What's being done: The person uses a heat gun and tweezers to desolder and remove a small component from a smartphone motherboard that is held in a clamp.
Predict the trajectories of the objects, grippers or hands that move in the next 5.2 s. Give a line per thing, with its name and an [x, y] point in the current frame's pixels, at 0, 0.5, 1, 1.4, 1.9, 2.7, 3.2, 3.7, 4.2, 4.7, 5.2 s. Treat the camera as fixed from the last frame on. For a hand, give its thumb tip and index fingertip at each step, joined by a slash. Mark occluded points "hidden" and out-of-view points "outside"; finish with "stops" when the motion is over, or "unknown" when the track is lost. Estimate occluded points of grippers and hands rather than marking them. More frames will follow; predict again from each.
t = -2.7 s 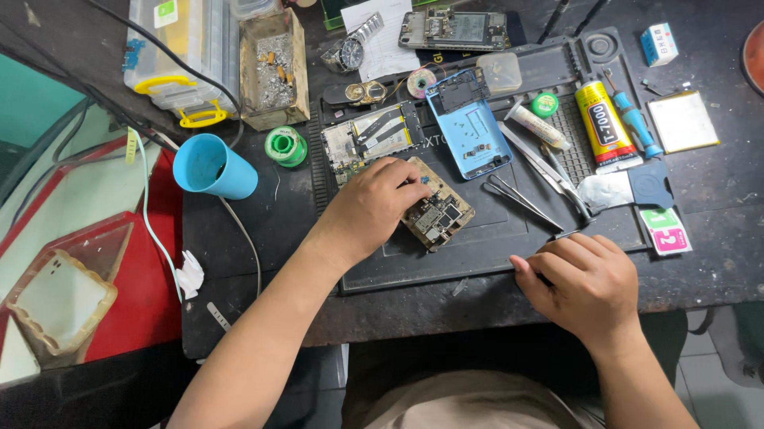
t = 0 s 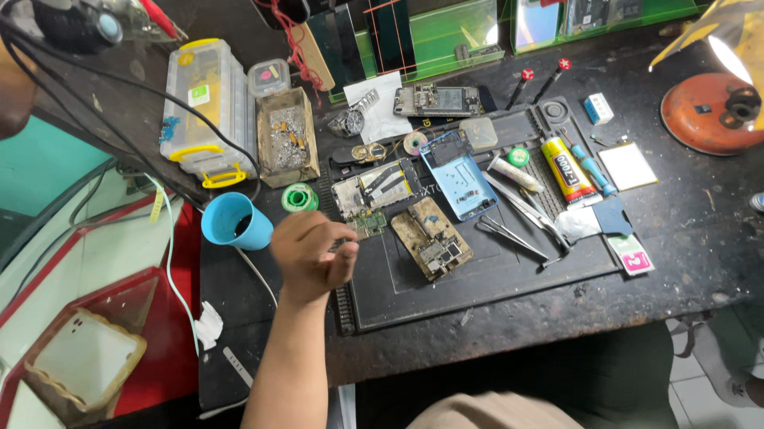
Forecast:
board clamp holding phone motherboard: [431, 238] [439, 246] [447, 253] [454, 259] [465, 263] [407, 235] stops
black heat gun with ribbed hose: hidden [667, 185] [603, 227] [461, 203] [466, 180] [486, 156] [509, 144] [518, 127] [542, 159] [536, 140] [563, 130]
curved metal tweezers: [513, 238] [513, 238] [513, 238] [513, 238] [513, 238] [516, 233] [522, 254] [528, 274] [534, 292] [512, 281] hidden
left hand: [355, 255]/[353, 249] [614, 276]/[615, 147] [680, 286]/[653, 231] [514, 198]/[527, 185] [510, 166]/[531, 158] [548, 168]/[552, 128] [542, 164]/[537, 147] [523, 151]/[523, 144] [549, 149]/[548, 148] [562, 157]/[563, 159] [565, 177]/[568, 182]

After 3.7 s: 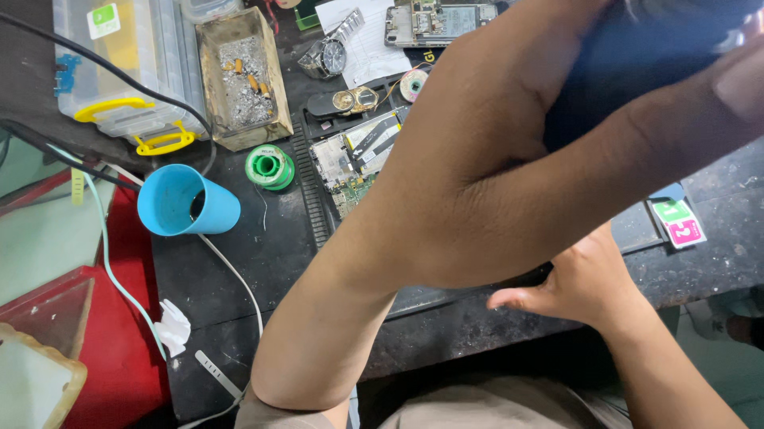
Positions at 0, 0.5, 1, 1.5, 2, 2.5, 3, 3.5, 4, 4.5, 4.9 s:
black heat gun with ribbed hose: [627, 72] [642, 124] [632, 92] [683, 74] [732, 91] [704, 69] [719, 84] [699, 56] [584, 195] [565, 192] [559, 192]
curved metal tweezers: [558, 259] [553, 271] [534, 271] hidden hidden hidden [539, 339] [537, 344] [582, 392] outside [682, 276]
left hand: [641, 120]/[623, 101] [668, 110]/[648, 104] [686, 124]/[669, 122] [680, 157]/[667, 159] [741, 170]/[726, 178] [698, 194]/[693, 205] [651, 171]/[648, 193] [649, 173]/[646, 194] [621, 190]/[619, 207] [605, 206]/[606, 219] [606, 195]/[607, 206]
right hand: [494, 317]/[517, 228] [560, 280]/[562, 274] [547, 281]/[545, 272] [479, 314]/[471, 303] [464, 339]/[449, 335] [490, 322]/[479, 315] [535, 318]/[556, 325] [525, 317]/[540, 322] [567, 356]/[559, 344] outside [663, 275]/[663, 265]

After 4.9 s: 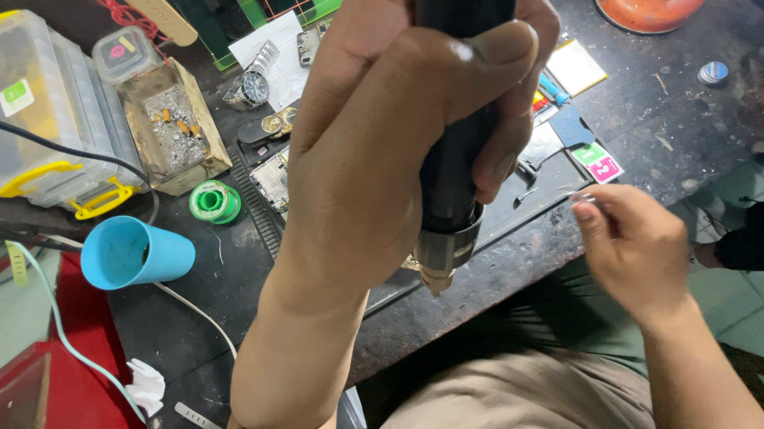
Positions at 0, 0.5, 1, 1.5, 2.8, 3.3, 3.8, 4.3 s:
board clamp holding phone motherboard: [409, 262] hidden hidden hidden [420, 248] [404, 252] stops
black heat gun with ribbed hose: [456, 149] [472, 143] [479, 158] [484, 137] [474, 119] [471, 23] [419, 124] [394, 124]
curved metal tweezers: [587, 199] [504, 229] [445, 266] [387, 302] hidden [407, 320] [465, 282] [460, 284]
left hand: [491, 140]/[499, 151] [486, 133]/[497, 140] [476, 133]/[485, 135] [487, 117]/[499, 114] [511, 84]/[532, 65] [495, 72]/[519, 41] [489, 107]/[460, 115] [445, 120]/[442, 110]
right hand: [587, 209]/[587, 202] [493, 235]/[495, 223] [469, 249]/[484, 256] [416, 319]/[392, 307] [406, 325]/[378, 308] [444, 323]/[417, 313] [467, 290]/[478, 287] [461, 292]/[487, 289]

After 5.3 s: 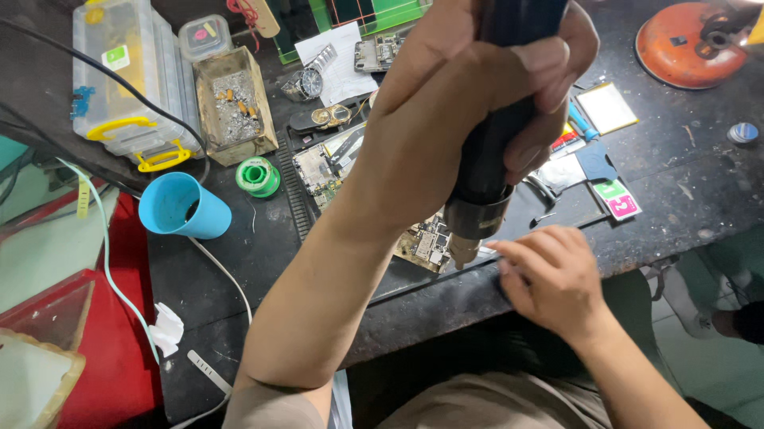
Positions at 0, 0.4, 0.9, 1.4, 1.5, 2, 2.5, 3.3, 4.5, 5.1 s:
black heat gun with ribbed hose: [499, 131] [506, 99] [512, 108] [522, 108] [522, 108] [512, 105] [504, 112] [498, 121] [495, 101] [506, 172]
curved metal tweezers: [492, 251] [401, 310] [452, 264] [450, 277] [449, 277] [453, 276] [481, 282] [509, 282] [509, 272] [512, 281]
left hand: [557, 61]/[564, 69] [559, 18]/outside [559, 46]/outside [561, 49]/outside [563, 47]/outside [548, 40]/outside [538, 42]/outside [548, 40]/outside [568, 89]/[554, 80] [584, 98]/[573, 93]
right hand: [505, 267]/[496, 255] [422, 316]/[406, 305] [460, 281]/[461, 276] [452, 288]/[451, 272] [453, 288]/[458, 279] [461, 288]/[472, 284] [488, 293]/[482, 279] [513, 292]/[517, 285] [522, 287]/[524, 283] [517, 287]/[521, 289]

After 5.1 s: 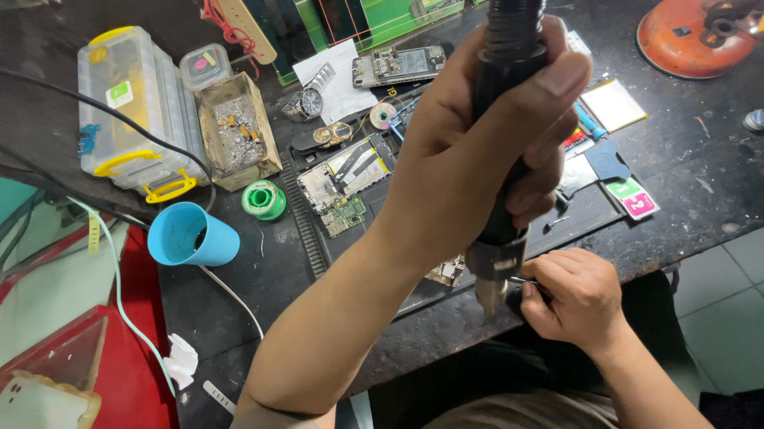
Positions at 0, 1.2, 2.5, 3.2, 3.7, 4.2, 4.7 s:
black heat gun with ribbed hose: [504, 167] [472, 129] [465, 138] [456, 137] stops
curved metal tweezers: [523, 281] [508, 274] [484, 263] [475, 257] [474, 256] [476, 256] [485, 262]
left hand: [577, 84]/[565, 81] [543, 111]/[517, 125] [513, 120]/[498, 134] [504, 109]/[494, 122] [507, 111]/[495, 125] [506, 109]/[496, 122] [501, 102]/[490, 119]
right hand: [529, 287]/[533, 289] [527, 287]/[527, 284] [496, 282]/[507, 285] [484, 277]/[498, 281] [485, 279]/[495, 278] [487, 279]/[498, 277] [496, 282]/[503, 272]

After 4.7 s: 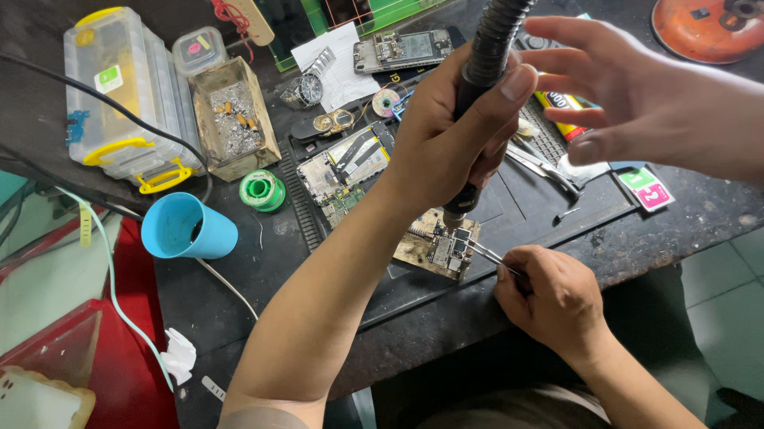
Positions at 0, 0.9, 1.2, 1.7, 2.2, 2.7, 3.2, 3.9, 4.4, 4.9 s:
black heat gun with ribbed hose: [470, 125] [428, 123] [416, 116] [416, 119] [430, 127] [433, 124] [434, 124] [435, 123] [438, 125] [429, 125]
curved metal tweezers: [493, 257] [518, 260] [586, 245] [598, 248] [597, 248] [583, 251] [571, 255] [568, 255] [501, 261] [490, 250]
left hand: [529, 83]/[511, 103] [430, 29]/[441, 62] [410, 19]/[432, 54] [402, 19]/[424, 53] [431, 39]/[446, 75] [435, 36]/[449, 70] [436, 36]/[449, 68] [443, 35]/[453, 68] [446, 36]/[457, 70] [442, 40]/[449, 76]
right hand: [505, 277]/[513, 268] [539, 285]/[537, 279] [602, 268]/[598, 272] [616, 274]/[611, 267] [614, 273]/[610, 268] [602, 275]/[600, 269] [590, 279]/[588, 273] [588, 279]/[587, 272] [521, 277]/[525, 272] [507, 269]/[516, 268]

